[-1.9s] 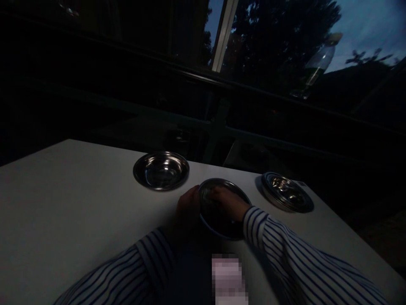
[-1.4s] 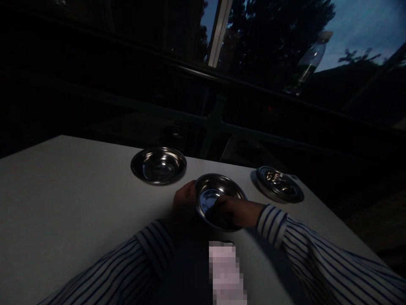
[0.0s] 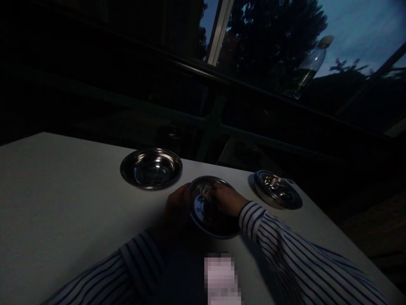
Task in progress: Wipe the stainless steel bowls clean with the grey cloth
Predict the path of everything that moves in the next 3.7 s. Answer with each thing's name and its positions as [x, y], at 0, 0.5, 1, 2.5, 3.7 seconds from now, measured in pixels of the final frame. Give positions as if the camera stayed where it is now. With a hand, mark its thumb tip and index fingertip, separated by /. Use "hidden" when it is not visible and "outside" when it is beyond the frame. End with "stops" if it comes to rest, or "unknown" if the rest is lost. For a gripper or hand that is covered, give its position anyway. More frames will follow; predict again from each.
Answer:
grey cloth: [207, 195] [204, 193] [201, 208] [194, 198] [218, 198]
left hand: [190, 189]/[197, 190] [190, 189]/[197, 188] [189, 188]/[197, 188] [187, 185]/[191, 183] [187, 185]/[190, 182]
right hand: [213, 199]/[207, 199] [210, 200]/[201, 198] [203, 215]/[195, 209] [199, 206]/[191, 204] [221, 204]/[217, 205]

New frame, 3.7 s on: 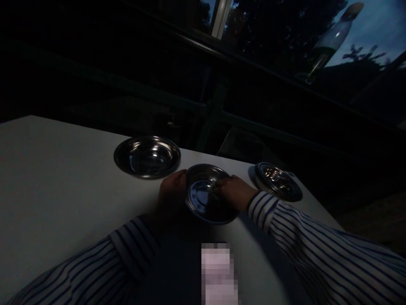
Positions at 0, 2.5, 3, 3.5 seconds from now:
grey cloth: [216, 189] [199, 183] [201, 205] hidden
right hand: [220, 195]/[215, 195] [204, 188]/[197, 188] [201, 207]/[193, 206] unknown

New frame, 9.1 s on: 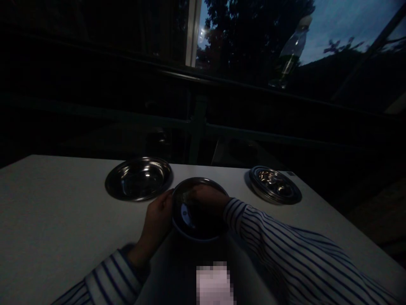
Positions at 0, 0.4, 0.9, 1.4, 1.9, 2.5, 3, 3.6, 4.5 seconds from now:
grey cloth: [190, 197] [199, 199] [207, 208] [206, 214] [204, 221] [197, 213] [194, 198] [194, 197] [208, 210]
left hand: [175, 195]/[179, 192] [175, 195]/[181, 193] [176, 195]/[183, 195] [179, 196]/[185, 197] [177, 197]/[183, 196] [176, 197]/[183, 195] [175, 196]/[182, 195] [176, 197]/[183, 195] [180, 198]/[187, 196]
right hand: [194, 202]/[189, 202] [204, 203]/[198, 204] [212, 211]/[206, 216] unknown

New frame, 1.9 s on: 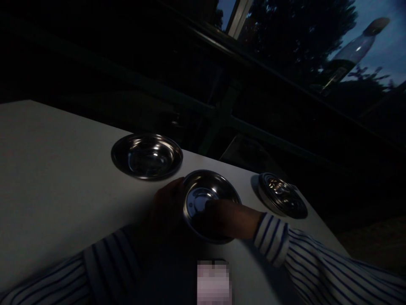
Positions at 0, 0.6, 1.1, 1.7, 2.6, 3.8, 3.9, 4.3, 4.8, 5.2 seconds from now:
grey cloth: [207, 214] [201, 205] [200, 189] [200, 187] [213, 204] [202, 197] [201, 196] [200, 203] [203, 193] [214, 200]
right hand: [212, 224]/[205, 226] [206, 206]/[198, 207] [203, 203]/[195, 201] [202, 203]/[195, 199] [219, 211]/[213, 213] [206, 207]/[198, 207] [205, 205]/[198, 204] [201, 203]/[194, 203] [209, 201]/[204, 201] [219, 203]/[215, 204]

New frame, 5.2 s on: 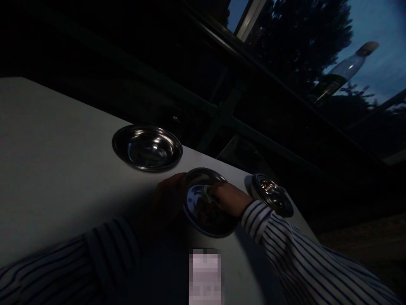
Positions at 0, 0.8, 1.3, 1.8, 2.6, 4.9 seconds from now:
grey cloth: [209, 196] [192, 188] hidden hidden [190, 206] [195, 182]
right hand: [213, 199]/[209, 199] [196, 195]/[189, 191] [191, 193]/[186, 187] [191, 192]/[186, 185] [197, 218]/[187, 217] [199, 192]/[193, 185]

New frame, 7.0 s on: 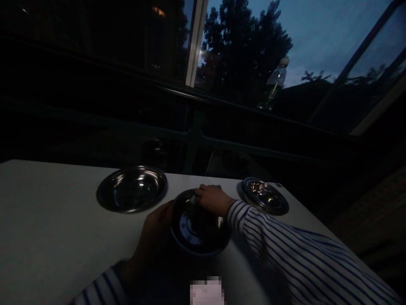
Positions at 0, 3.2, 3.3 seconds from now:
grey cloth: [196, 201] [188, 207] [194, 208]
right hand: [198, 205]/[200, 206] [193, 213]/[188, 211] [196, 211]/[193, 208]

